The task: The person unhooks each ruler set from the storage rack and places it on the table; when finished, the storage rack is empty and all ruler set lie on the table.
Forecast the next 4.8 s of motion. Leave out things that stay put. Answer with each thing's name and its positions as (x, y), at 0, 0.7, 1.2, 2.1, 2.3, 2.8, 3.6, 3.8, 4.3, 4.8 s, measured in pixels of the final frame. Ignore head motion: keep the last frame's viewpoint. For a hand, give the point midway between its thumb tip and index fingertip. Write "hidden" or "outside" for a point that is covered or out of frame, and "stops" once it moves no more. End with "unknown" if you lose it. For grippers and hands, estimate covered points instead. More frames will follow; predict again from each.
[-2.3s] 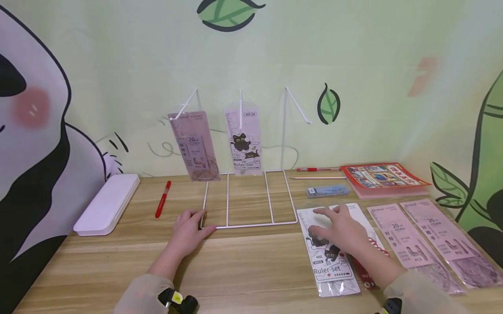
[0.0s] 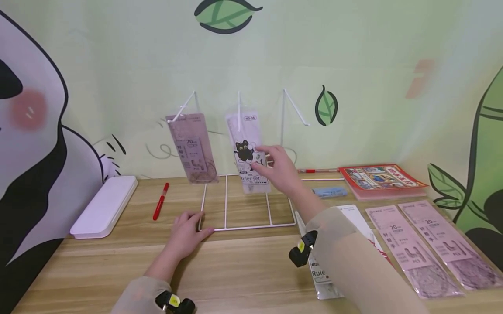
white ruler set with black cats: (248, 152) (256, 162) (260, 165) (267, 175) (268, 174) (278, 207) (276, 247) (268, 250) (253, 255) (254, 255)
right hand: (251, 156) (261, 159) (266, 158) (271, 167) (274, 167) (275, 193) (261, 231) (254, 237) (240, 240) (241, 241)

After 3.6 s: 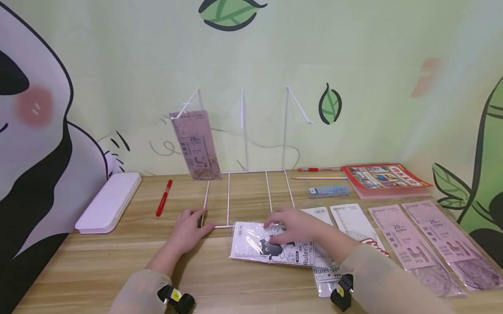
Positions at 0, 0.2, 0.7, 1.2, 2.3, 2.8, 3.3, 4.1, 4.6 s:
white ruler set with black cats: (277, 245) (269, 248) (254, 252) (255, 253) (254, 246) stops
pink ruler set: (196, 146) (196, 146) (196, 146) (196, 146) (196, 146) (196, 146) (196, 146) (212, 142) (214, 153)
right hand: (263, 229) (255, 234) (241, 238) (243, 238) (239, 211) (224, 175) (209, 159) (218, 145) (220, 145)

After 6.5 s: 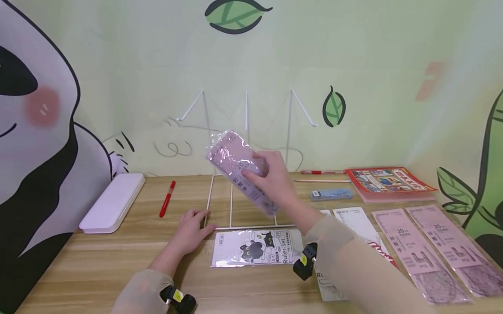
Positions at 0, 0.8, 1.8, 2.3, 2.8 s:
pink ruler set: (245, 173) (280, 216) (264, 278) (259, 290) (259, 292)
right hand: (246, 164) (268, 203) (250, 262) (247, 275) (245, 276)

